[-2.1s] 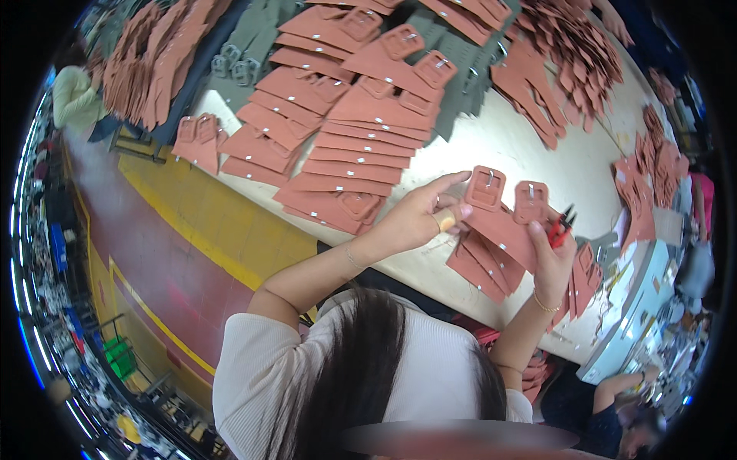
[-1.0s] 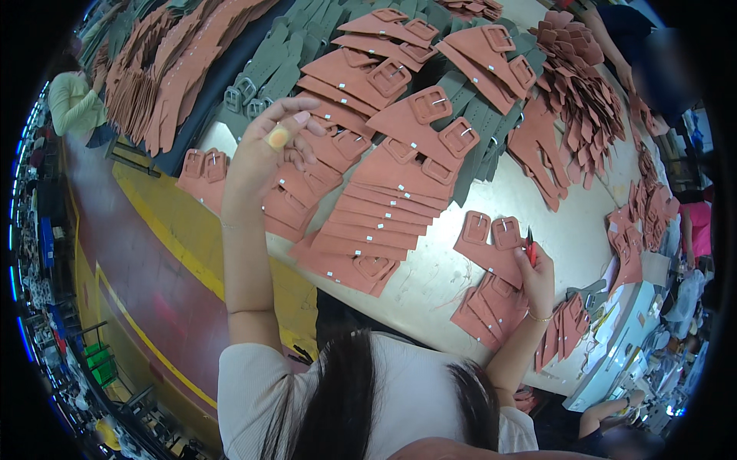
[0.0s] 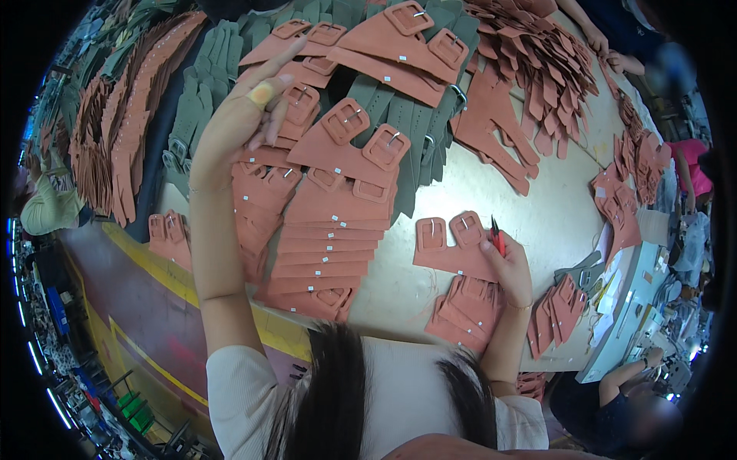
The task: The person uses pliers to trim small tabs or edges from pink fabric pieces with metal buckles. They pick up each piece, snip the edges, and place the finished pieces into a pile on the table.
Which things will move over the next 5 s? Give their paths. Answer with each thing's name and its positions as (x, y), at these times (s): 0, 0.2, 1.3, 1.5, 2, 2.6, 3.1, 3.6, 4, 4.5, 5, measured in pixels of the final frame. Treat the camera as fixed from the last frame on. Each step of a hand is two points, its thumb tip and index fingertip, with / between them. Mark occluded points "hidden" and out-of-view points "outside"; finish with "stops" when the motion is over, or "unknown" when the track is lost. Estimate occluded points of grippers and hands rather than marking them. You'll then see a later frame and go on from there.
red thread snips: (497, 238) (499, 238) (503, 226) (503, 225) (507, 223) (511, 221) (513, 217) (516, 217) (512, 220) (508, 226) (505, 228)
pink double-buckle fabric piece: (455, 256) (456, 257) (462, 247) (462, 246) (467, 242) (470, 237) (474, 233) (476, 234) (474, 237) (468, 245) (463, 247)
left hand: (286, 74)/(301, 45) (298, 102)/(312, 72) (280, 241)/(304, 206) (280, 251)/(304, 219) (266, 270)/(298, 237) (260, 301)/(285, 261) (270, 315)/(283, 282) (249, 301)/(254, 272) (245, 290)/(245, 242) (243, 282)/(247, 237) (244, 249)/(246, 241)
right hand: (482, 243)/(482, 241) (484, 240)/(482, 240) (488, 231)/(486, 231) (489, 230)/(486, 229) (491, 227)/(490, 222) (496, 225)/(493, 219) (499, 222)/(495, 217) (501, 223)/(498, 219) (499, 226)/(496, 223) (494, 230)/(490, 226) (490, 231)/(489, 232)

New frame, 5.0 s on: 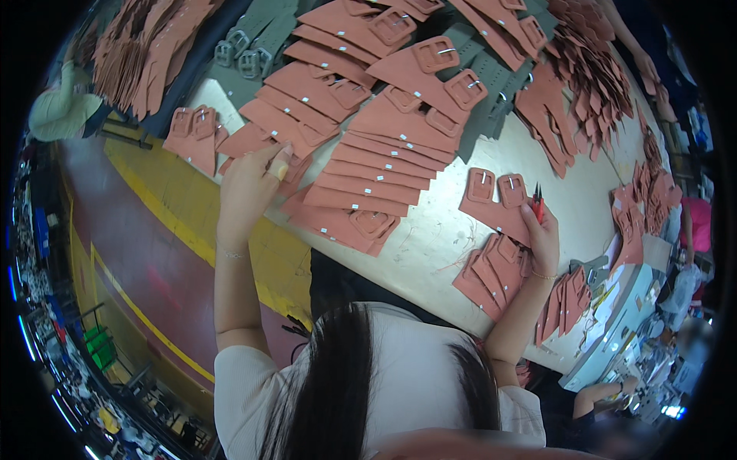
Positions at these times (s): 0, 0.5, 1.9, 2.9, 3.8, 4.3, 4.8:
red thread snips: (538, 205) (536, 204) (537, 205) (597, 279) (537, 276) (532, 280) (547, 267)
pink double-buckle fabric piece: (496, 214) (495, 215) (494, 213) (583, 251) (582, 292) stops
pink double-buckle fabric piece: (506, 262) (506, 262) (506, 262) (506, 262) (506, 268) (516, 282) (509, 272)
left hand: (283, 155)/(285, 150) (300, 124)/(281, 139) (362, 167)/(386, 140) (349, 155)/(367, 127) (395, 184)/(392, 169) (469, 243)/(481, 207) (504, 243)/(508, 232)
right hand: (524, 204)/(521, 206) (522, 205)/(517, 200) (523, 204)/(518, 199) (593, 282)/(602, 264) (527, 273)/(536, 269) (520, 277)/(531, 274) (528, 268)/(535, 259)

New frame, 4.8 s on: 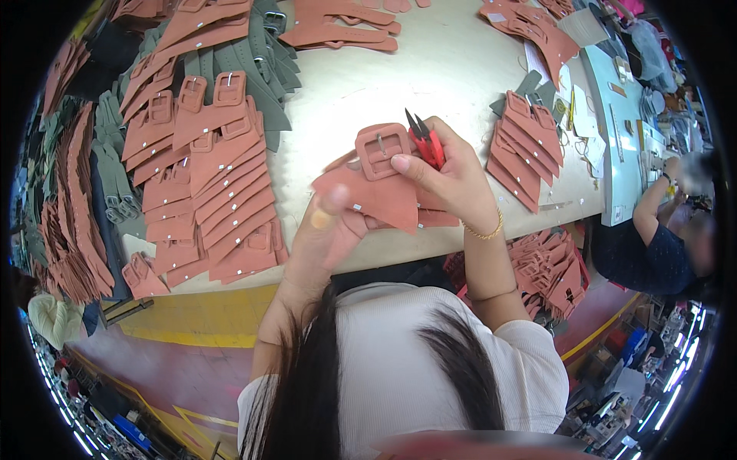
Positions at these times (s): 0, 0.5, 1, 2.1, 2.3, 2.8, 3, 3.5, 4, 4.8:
red thread snips: (425, 141) (395, 171) (395, 173) (397, 200) (436, 169) (436, 155) (436, 152) (383, 180) (372, 187) (421, 173)
pink double-buckle fabric piece: (371, 187) (337, 193) (334, 195) (337, 186) (329, 187) (333, 192) (354, 197) (343, 189) (354, 192) (359, 179)
left hand: (336, 170)/(365, 148) (354, 186)/(322, 145) (361, 191)/(358, 167) (333, 184)/(337, 146) (325, 187)/(309, 143) (339, 192)/(321, 145) (343, 192)/(332, 152) (346, 204)/(321, 151) (353, 217)/(340, 161) (360, 212)/(341, 153)
right hand: (392, 165)/(410, 145) (392, 186)/(403, 153) (393, 187)/(404, 158) (365, 221)/(381, 193) (394, 198)/(404, 173) (397, 181)/(404, 137) (390, 170)/(385, 140) (382, 199)/(386, 160) (380, 206)/(379, 172) (371, 204)/(380, 163)

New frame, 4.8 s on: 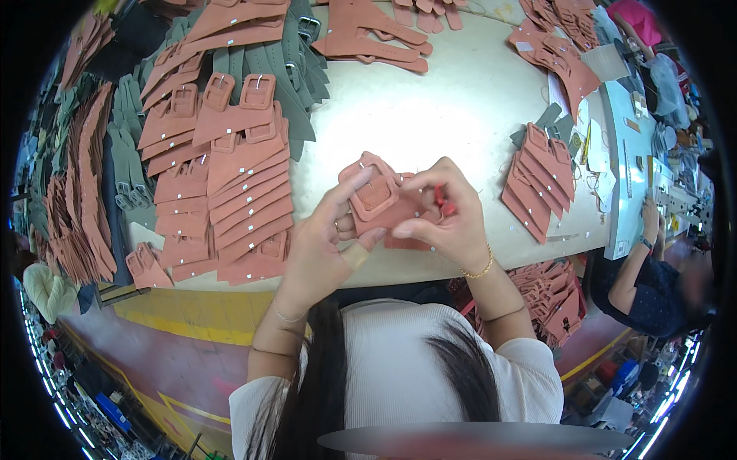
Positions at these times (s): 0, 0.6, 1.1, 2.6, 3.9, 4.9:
red thread snips: (443, 201) (473, 184) (436, 197) (431, 200) (397, 219) (486, 132)
pink double-buckle fabric piece: (383, 201) (382, 202) (367, 202) (366, 212) (366, 196) (426, 147)
left hand: (380, 233)/(367, 172) (375, 232)/(355, 167) (325, 210)/(328, 157) (359, 192)/(368, 181) (371, 168)/(376, 151) (384, 200)/(379, 165)
right hand: (392, 226)/(405, 188) (431, 179)/(437, 162) (412, 210)/(399, 167) (434, 219)/(436, 191) (403, 239)/(400, 203) (444, 145)/(430, 110)

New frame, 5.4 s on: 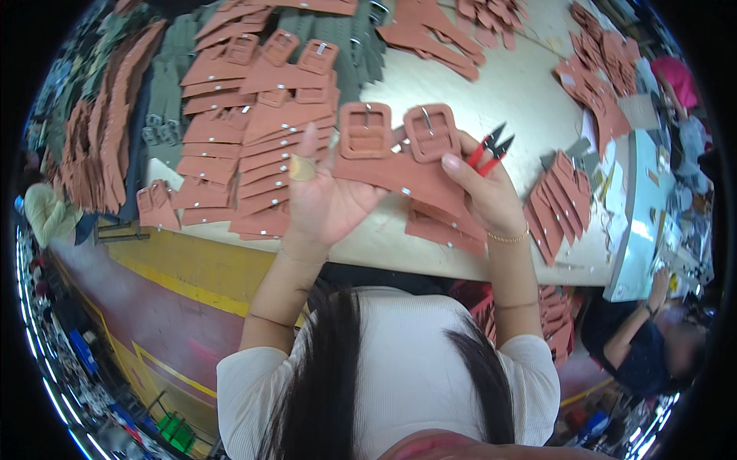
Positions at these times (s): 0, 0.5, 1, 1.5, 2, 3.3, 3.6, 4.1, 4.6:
red thread snips: (489, 151) (500, 151) (510, 136) (454, 114) (421, 124) (422, 136) (436, 137) stops
pink double-buckle fabric piece: (400, 169) (418, 168) (443, 163) (376, 131) (358, 155) (353, 163) (367, 166) (372, 164) (375, 163)
left hand: (305, 127)/(378, 112) (339, 128)/(387, 118) (348, 202)/(355, 172) (308, 225)/(320, 196) (235, 164)/(233, 131) (206, 63)/(214, 38) (207, 67)/(214, 38) (206, 71)/(213, 57) (156, 93)/(202, 81)
right hand: (445, 160)/(425, 133) (456, 160)/(440, 132) (470, 144)/(461, 134) (408, 134)/(401, 116) (384, 143)/(382, 131) (384, 153)/(380, 140) (399, 152)/(393, 143) (403, 153)/(397, 141) (405, 155)/(400, 141)

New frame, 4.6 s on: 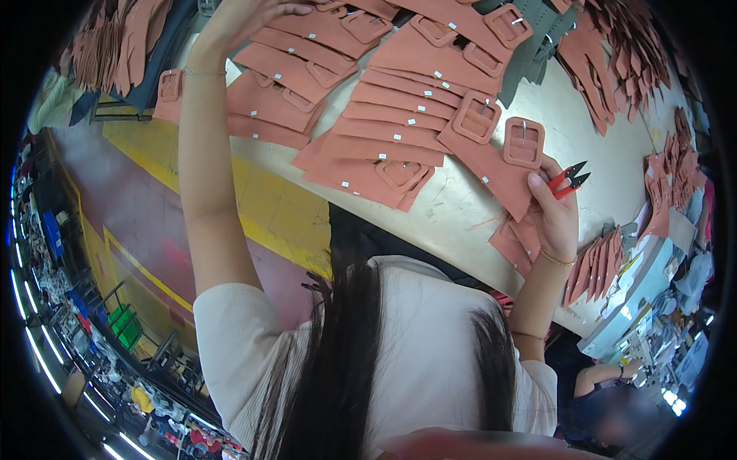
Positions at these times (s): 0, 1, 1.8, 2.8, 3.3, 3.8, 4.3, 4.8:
red thread snips: (567, 181) (565, 181) (565, 179) (563, 179) (560, 177) (557, 176) (549, 172) (548, 172)
left hand: outside outside outside (202, 23)/(270, 6) (241, 10)/outside (286, 37)/outside (300, 32)/outside (292, 25)/outside
right hand: (531, 174)/(524, 152) (529, 176)/(524, 154) (530, 175)/(525, 154) (528, 175)/(523, 154) (526, 173)/(519, 152) (523, 172)/(516, 150) (518, 168)/(510, 150) (517, 165)/(508, 147)

